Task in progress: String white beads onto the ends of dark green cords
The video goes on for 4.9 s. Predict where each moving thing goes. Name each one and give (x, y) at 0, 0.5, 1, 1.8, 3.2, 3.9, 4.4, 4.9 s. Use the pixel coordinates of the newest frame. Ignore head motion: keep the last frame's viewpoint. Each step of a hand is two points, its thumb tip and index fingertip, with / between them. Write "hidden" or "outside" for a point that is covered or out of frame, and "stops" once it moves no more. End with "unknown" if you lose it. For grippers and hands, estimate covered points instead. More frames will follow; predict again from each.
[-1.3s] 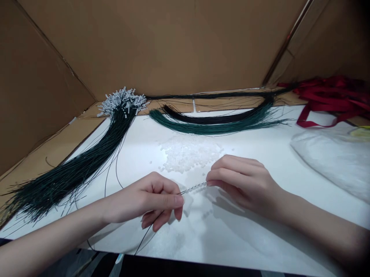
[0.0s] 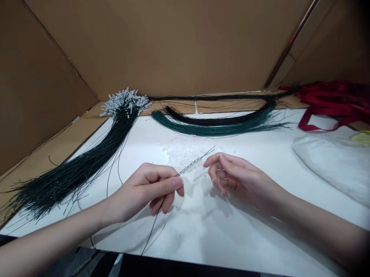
dark green cord with white beads: (187, 168) (214, 178) (211, 210) (232, 197) (226, 195) (229, 202) (231, 205) (232, 207)
small white bead: hidden hidden hidden hidden hidden (197, 171) (201, 177) (203, 179)
left hand: (185, 180)/(181, 200) (201, 189)/(193, 192) (212, 173)/(204, 181) (188, 170)/(192, 171) (188, 176)/(193, 173) (195, 169)/(198, 171) (200, 176)/(203, 174) (201, 176)/(203, 177)
right hand: (215, 157)/(206, 170) (225, 160)/(211, 166) (204, 187)/(203, 211) (207, 175)/(213, 185) (207, 176)/(211, 186) (206, 180)/(212, 190) (208, 190)/(208, 191) (208, 191)/(210, 193)

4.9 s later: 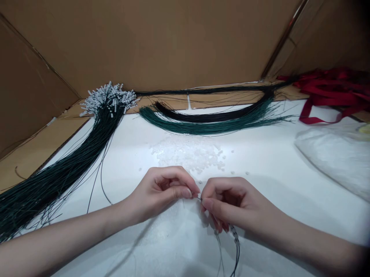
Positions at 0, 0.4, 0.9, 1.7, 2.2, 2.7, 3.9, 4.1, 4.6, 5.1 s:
left hand: (194, 191)/(197, 193) (195, 194)/(198, 196) (195, 198)/(196, 198) (197, 201)/(194, 193) (200, 205)/(197, 195) (200, 204)/(201, 195) (201, 202)/(202, 194) (200, 203)/(202, 194) (199, 203)/(201, 198) (197, 201)/(200, 196)
right hand: (203, 210)/(206, 214) (203, 211)/(208, 215) (199, 207)/(206, 215) (200, 212)/(208, 216) (204, 213)/(213, 219) stops

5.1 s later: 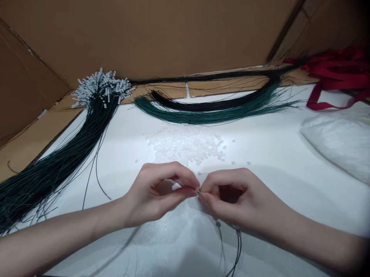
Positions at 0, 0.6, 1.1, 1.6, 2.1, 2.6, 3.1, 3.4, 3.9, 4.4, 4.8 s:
dark green cord with white beads: (238, 232) (238, 235) (235, 234) (233, 230) (232, 232) (231, 233) (230, 233) (230, 231) (229, 230) (228, 225) (227, 225)
right hand: (204, 204)/(211, 212) (204, 203)/(211, 213) (202, 197)/(209, 211) (201, 194)/(205, 203) (204, 194)/(207, 205) (207, 194)/(207, 205) (205, 193)/(206, 203) (205, 192)/(207, 203) (206, 191)/(205, 204) (206, 188)/(204, 197) (206, 187)/(203, 197)

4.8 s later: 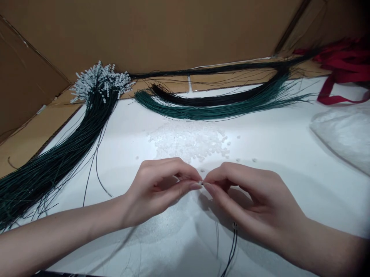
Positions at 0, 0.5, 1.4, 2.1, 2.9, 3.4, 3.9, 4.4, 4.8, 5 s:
left hand: (197, 186)/(202, 183) (197, 188)/(203, 186) (195, 188)/(207, 189) (193, 187)/(206, 185) (195, 187)/(206, 187) (195, 189)/(203, 186) (195, 189)/(205, 187) (196, 188)/(205, 188) (194, 190)/(206, 190) (195, 189)/(210, 190)

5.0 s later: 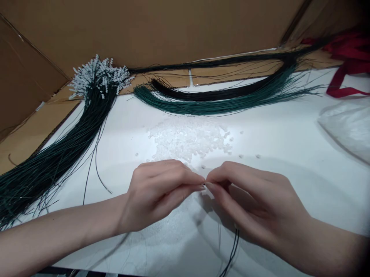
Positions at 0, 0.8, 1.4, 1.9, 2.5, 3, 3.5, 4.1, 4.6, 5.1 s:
dark green cord with white beads: (237, 232) (227, 219) (223, 223) (222, 213) (225, 219) (231, 221) (232, 222) (235, 223) (236, 227) (235, 227)
left hand: (196, 185)/(211, 187) (195, 183)/(208, 180) (197, 182)/(210, 183) (199, 179)/(199, 179) (198, 181)/(196, 186) (201, 186)/(204, 175) (202, 185)/(204, 178) (201, 185)/(205, 180) (199, 187)/(206, 180) (199, 187)/(208, 182)
right hand: (215, 185)/(209, 195) (204, 181)/(209, 200) (203, 198)/(209, 203) (200, 197)/(211, 192) (217, 187)/(216, 199) (212, 183)/(213, 197) (211, 185)/(213, 196) (213, 183)/(211, 194) (215, 184)/(211, 193) (214, 186)/(210, 193)

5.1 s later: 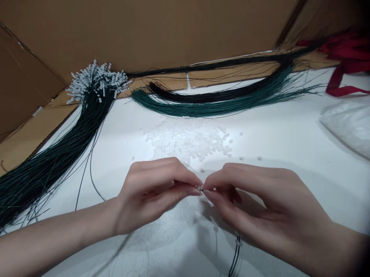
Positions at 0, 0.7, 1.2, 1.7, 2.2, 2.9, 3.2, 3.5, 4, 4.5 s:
dark green cord with white beads: (238, 241) (238, 241) (237, 241) (235, 241) (234, 238) (231, 240) (230, 240) (229, 240) (229, 237) (229, 237)
left hand: (196, 193)/(207, 188) (194, 192)/(205, 188) (192, 191)/(205, 193) (192, 191)/(206, 192) (192, 189)/(204, 189) (190, 189)/(212, 193) (192, 189)/(210, 192) (192, 190)/(212, 195) (195, 189)/(207, 193) (196, 189)/(205, 189)

